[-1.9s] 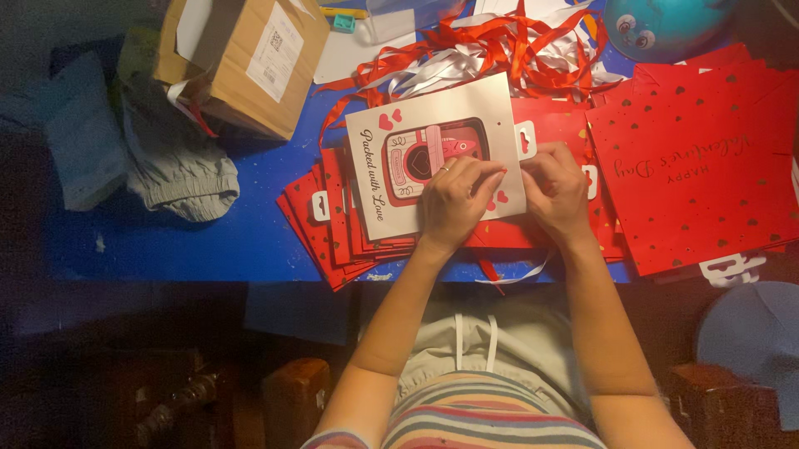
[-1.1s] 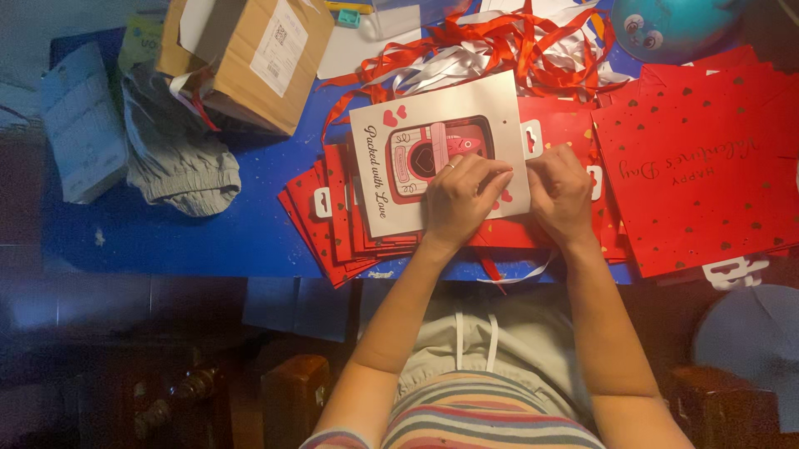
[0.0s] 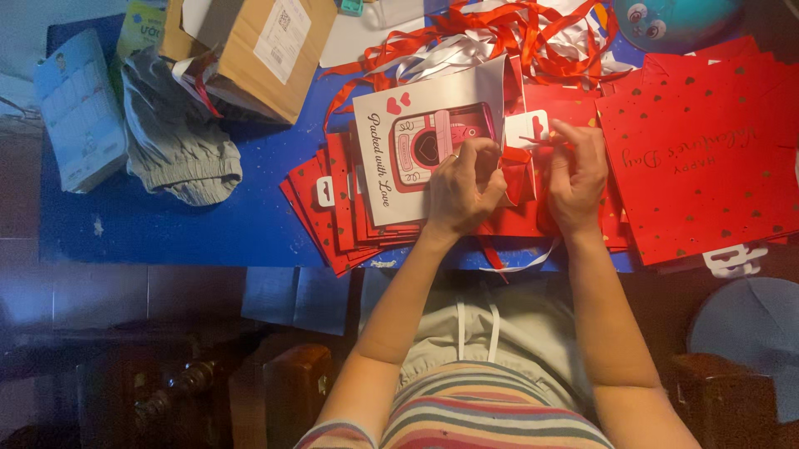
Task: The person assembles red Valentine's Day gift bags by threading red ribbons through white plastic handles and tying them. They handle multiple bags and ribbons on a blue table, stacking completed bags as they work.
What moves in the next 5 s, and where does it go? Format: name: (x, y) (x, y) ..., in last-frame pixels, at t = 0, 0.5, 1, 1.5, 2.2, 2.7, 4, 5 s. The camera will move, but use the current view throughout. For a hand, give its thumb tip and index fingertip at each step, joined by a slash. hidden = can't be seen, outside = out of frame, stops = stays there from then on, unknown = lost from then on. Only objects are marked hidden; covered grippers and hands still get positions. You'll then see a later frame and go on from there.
white and red "Packed with Love" gift bag: (439, 143) (439, 142) (436, 144) (441, 146) (472, 112) (470, 134) stops
red ribbon handle: (513, 157) (547, 204) hidden hidden hidden hidden hidden hidden
red ribbon handle: hidden hidden hidden hidden (531, 125) (533, 130) (516, 142) (516, 146)
left hand: (499, 171)/(491, 147) (483, 170)/(474, 136) (504, 171)/(497, 135) (503, 177)/(508, 142) (493, 185)/(495, 177) (527, 147)/(518, 140) (511, 117)/(502, 122) (529, 115)/(523, 110)

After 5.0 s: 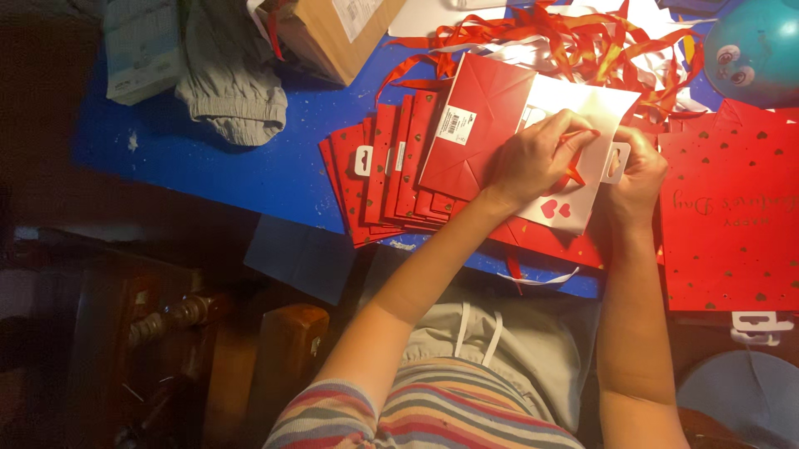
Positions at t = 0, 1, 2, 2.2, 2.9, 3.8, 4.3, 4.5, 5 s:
red ribbon handle: (571, 160) (566, 170) (559, 183) stops
left hand: (594, 131)/(589, 124) (592, 146)/(585, 114) (581, 131)/(581, 124) (587, 134)/(584, 114) (590, 138)/(584, 119) (590, 147)/(589, 120) (584, 134)/(577, 127) (585, 134)/(579, 125) (585, 140)/(586, 129)

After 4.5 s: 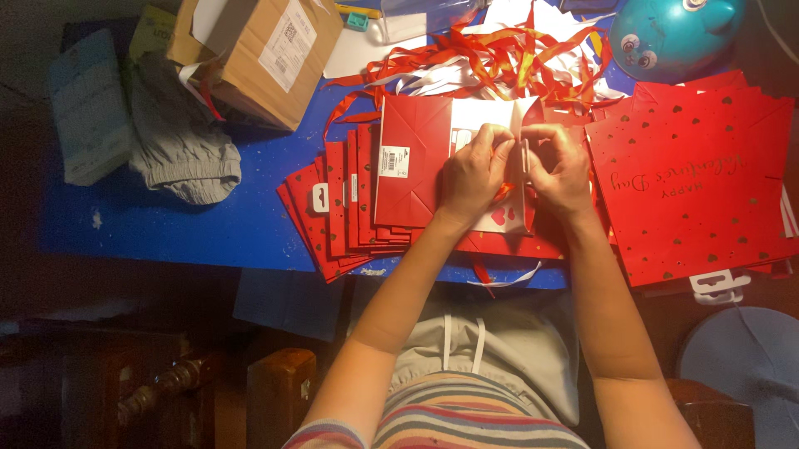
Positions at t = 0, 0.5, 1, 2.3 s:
red ribbon handle: (503, 186) (505, 187) (504, 188) (427, 142)
left hand: (514, 138)/(507, 131) (516, 144)/(514, 134) (516, 143)/(512, 136) (523, 162)/(507, 157)

